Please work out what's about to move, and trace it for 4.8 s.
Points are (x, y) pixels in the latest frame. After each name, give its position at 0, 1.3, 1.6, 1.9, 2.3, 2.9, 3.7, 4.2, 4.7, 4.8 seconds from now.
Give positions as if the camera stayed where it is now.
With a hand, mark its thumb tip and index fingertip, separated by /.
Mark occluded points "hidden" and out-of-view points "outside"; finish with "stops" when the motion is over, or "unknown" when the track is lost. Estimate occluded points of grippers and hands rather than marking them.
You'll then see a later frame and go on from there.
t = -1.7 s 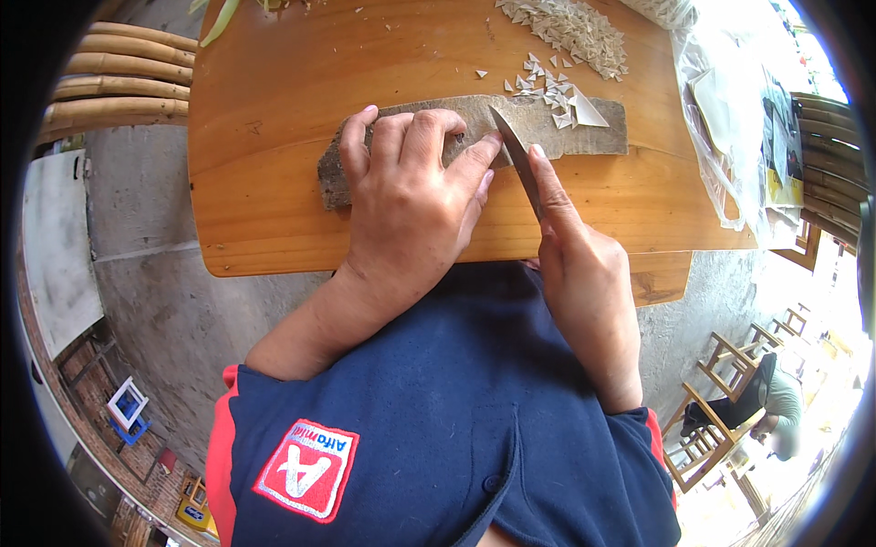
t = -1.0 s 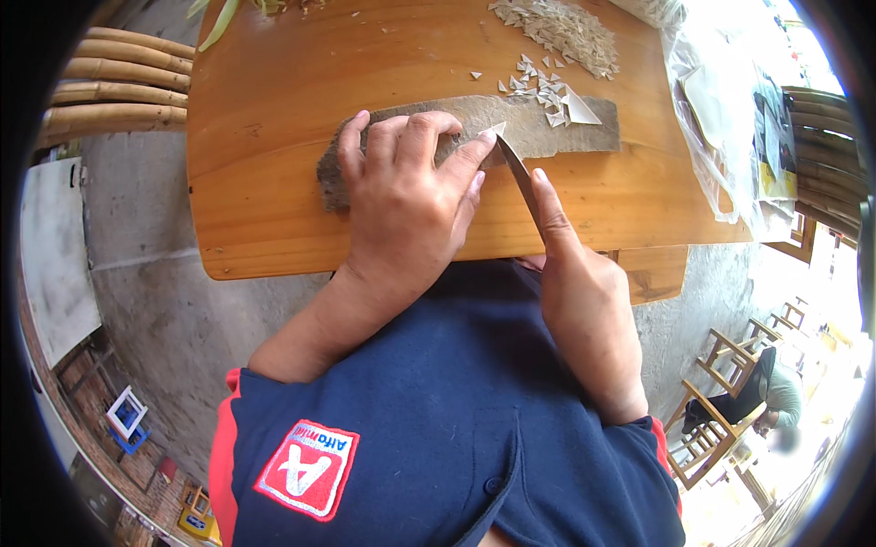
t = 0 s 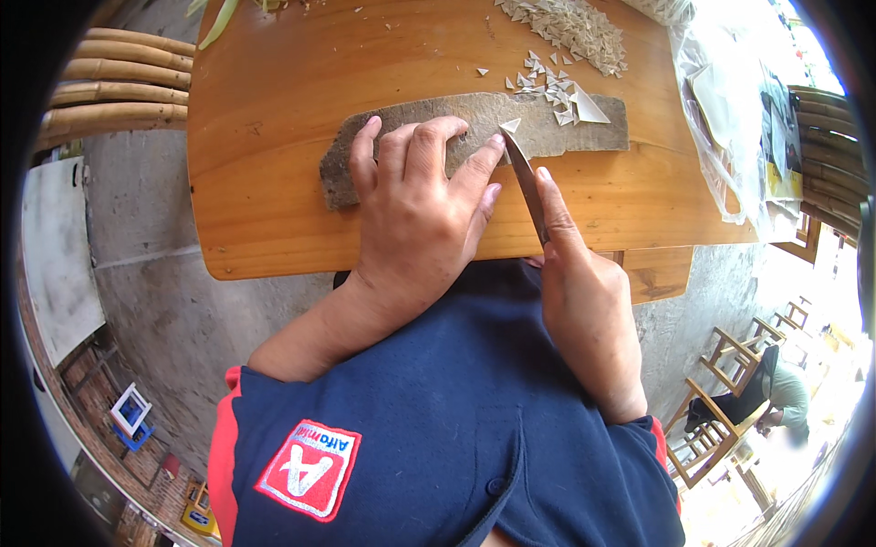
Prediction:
kitchen knife: (532, 197) (538, 198) (572, 191) (571, 184) (567, 187) (541, 175) (567, 186) (611, 101) (645, 161) (649, 163)
large triangular cracker piece: (589, 108) (589, 108) (589, 108) (589, 108) (589, 108) (589, 108) (589, 108) (589, 108) (575, 102) (569, 93)
left hand: (484, 188)/(497, 140) (475, 126)/(505, 100) (473, 116)/(513, 109) (479, 121)/(509, 108) (479, 130)/(510, 113) (467, 154)/(506, 123) (471, 140)/(498, 114) (476, 128)/(495, 97) (568, 113)/(561, 80) (566, 106)/(556, 81)
right hand: (552, 259)/(548, 170) (563, 254)/(551, 173) (592, 239)/(576, 165) (591, 227)/(583, 153) (591, 232)/(570, 165) (558, 237)/(554, 148) (573, 241)/(575, 153) (634, 137)/(614, 80) (649, 185)/(650, 136) (652, 189)/(654, 140)

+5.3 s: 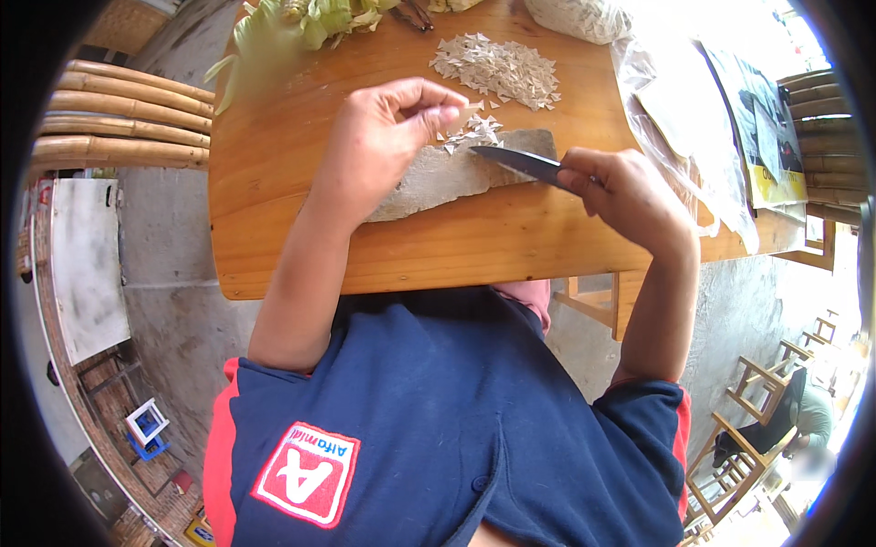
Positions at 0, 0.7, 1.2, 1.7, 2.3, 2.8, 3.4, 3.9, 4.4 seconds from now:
kitchen knife: (545, 170) (543, 136) (587, 148) (553, 196) (495, 219) (491, 219) (487, 219) (501, 235) (504, 230)
large triangular cracker piece: (463, 115) (426, 146) (425, 151) (460, 180) (451, 188) (454, 185) stops
left hand: (458, 112)/(460, 107) (415, 155)/(422, 143) (417, 161)/(420, 147) (455, 181)/(446, 173) (441, 224)/(453, 196) (443, 223)/(450, 197) (445, 228)/(450, 203) (443, 225)/(451, 198) (445, 225)/(447, 193)
right hand: (566, 173)/(570, 174) (559, 151)/(574, 158) (603, 162)/(614, 177) (562, 216)/(564, 229) (521, 260)/(494, 195) (523, 266)/(490, 201) (519, 290)/(486, 206) (511, 293)/(503, 217) (517, 283)/(506, 209)

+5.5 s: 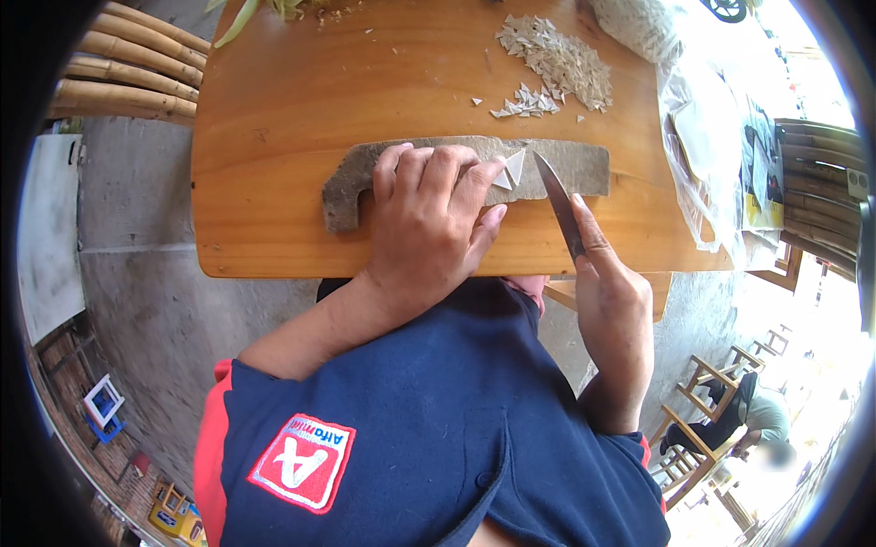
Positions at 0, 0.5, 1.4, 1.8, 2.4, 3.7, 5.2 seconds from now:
kitchen knife: (568, 223) (570, 226) (536, 209) (536, 211) (557, 217) (562, 203) (527, 212)
large triangular cracker piece: (508, 171) (514, 171) (508, 178) (509, 178) (502, 190) hidden hidden
left hand: (491, 210)/(495, 170) (499, 211)/(507, 172) (495, 211)/(511, 173) (495, 207)/(512, 174) (489, 203)/(497, 181) (486, 215)/(508, 183) (490, 211)/(498, 176)
right hand: (579, 262)/(573, 200) (585, 268)/(575, 205) (540, 284)/(548, 195) (537, 282)/(552, 200) (582, 262)/(564, 200) (597, 246)/(564, 187) (533, 283)/(542, 199)

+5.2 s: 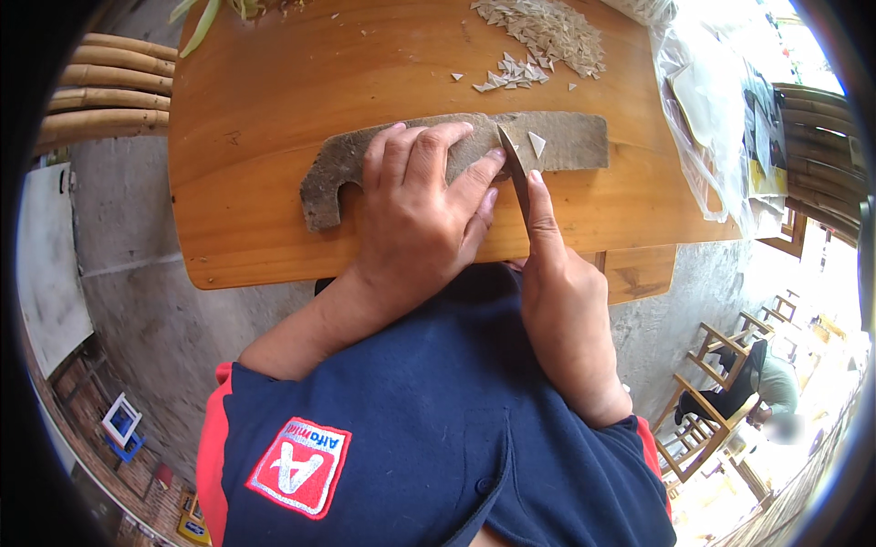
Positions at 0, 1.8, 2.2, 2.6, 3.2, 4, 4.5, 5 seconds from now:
kitchen knife: (523, 190) (526, 184) (573, 203) (567, 193) (569, 183) (570, 192) (587, 200) (594, 181)
left hand: (483, 192)/(489, 154) (474, 191)/(492, 156) (488, 198)/(506, 149) (499, 205)/(522, 154) (499, 203)/(522, 158) (492, 204)/(517, 160) (509, 205)/(528, 150) (512, 203)/(529, 139)
right hand: (535, 264)/(538, 175) (533, 251)/(536, 171) (588, 249)/(577, 189) (598, 235)/(569, 176) (602, 224)/(569, 170) (607, 232)/(574, 175) (610, 237)/(594, 178) (625, 218)/(596, 165)

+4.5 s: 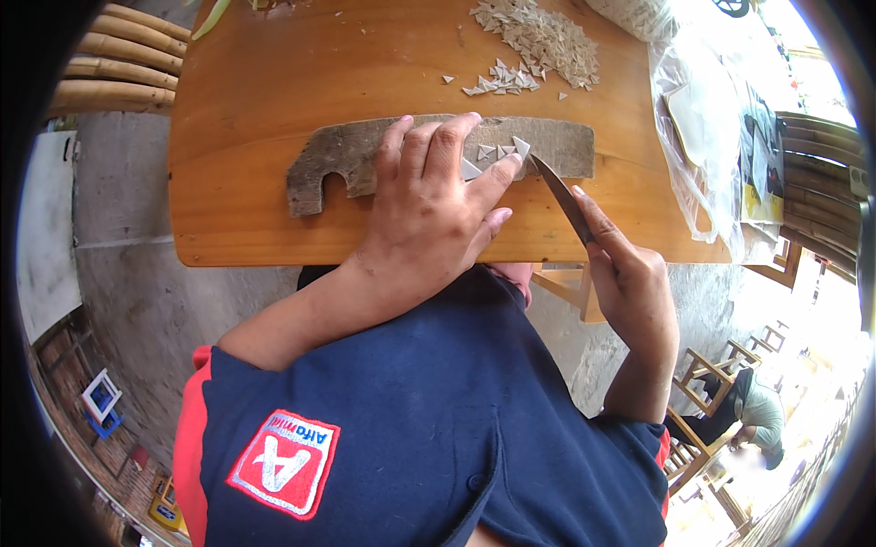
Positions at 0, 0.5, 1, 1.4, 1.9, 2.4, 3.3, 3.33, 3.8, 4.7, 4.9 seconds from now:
kitchen knife: (571, 209) (580, 192) (569, 193) (567, 185) (562, 182) (567, 208) (543, 204) (543, 204) (556, 221) (567, 182) (559, 186)
left hand: (491, 209)/(513, 155) (495, 207)/(515, 144) (490, 213)/(514, 157) (487, 211)/(509, 158) (483, 205)/(507, 157) (484, 209)/(502, 156) (488, 213)/(503, 165) (488, 213)/(504, 164) (487, 208)/(504, 161) (507, 202)/(503, 126) (520, 179)/(510, 98)
right hand: (592, 249)/(578, 187) (610, 231)/(582, 175) (601, 235)/(569, 175) (608, 224)/(570, 171) (608, 227)/(564, 169) (593, 254)/(576, 192) (535, 262)/(553, 185) (535, 263)/(553, 186) (582, 274)/(567, 205) (575, 230)/(577, 164) (567, 232)/(567, 166)

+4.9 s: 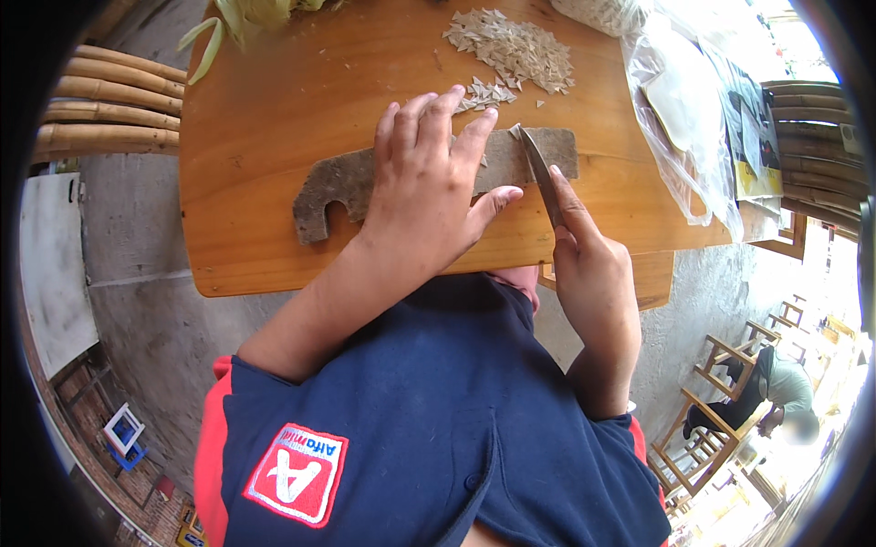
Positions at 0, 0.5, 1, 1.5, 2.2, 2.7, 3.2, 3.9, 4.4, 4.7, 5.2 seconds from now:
kitchen knife: (547, 190) (548, 206) (554, 177) (557, 174) (567, 179) (558, 132) (563, 150) (555, 215) (506, 203) (499, 206) (492, 192)
large triangular cracker piece: (455, 186) (455, 186) (455, 186) (455, 186) (455, 186) (455, 186) (455, 186) (469, 179) (470, 167) stops
left hand: (510, 188)/(490, 113) (495, 185)/(491, 123) (478, 209)/(493, 154) (478, 214)/(495, 159) (458, 199)/(450, 136) (454, 202)/(443, 144) (450, 205)/(437, 160) (465, 177)/(450, 161) (451, 199)/(468, 163) (445, 197)/(462, 165) (446, 198)/(460, 169)
right hand: (561, 234)/(553, 170) (566, 252)/(553, 190) (593, 212)/(554, 163) (602, 204)/(558, 158) (594, 201)/(570, 172) (589, 150)/(580, 138) (588, 165)/(590, 161) (566, 237)/(565, 234) (526, 252)/(513, 183) (520, 260)/(507, 181) (518, 269)/(499, 182)

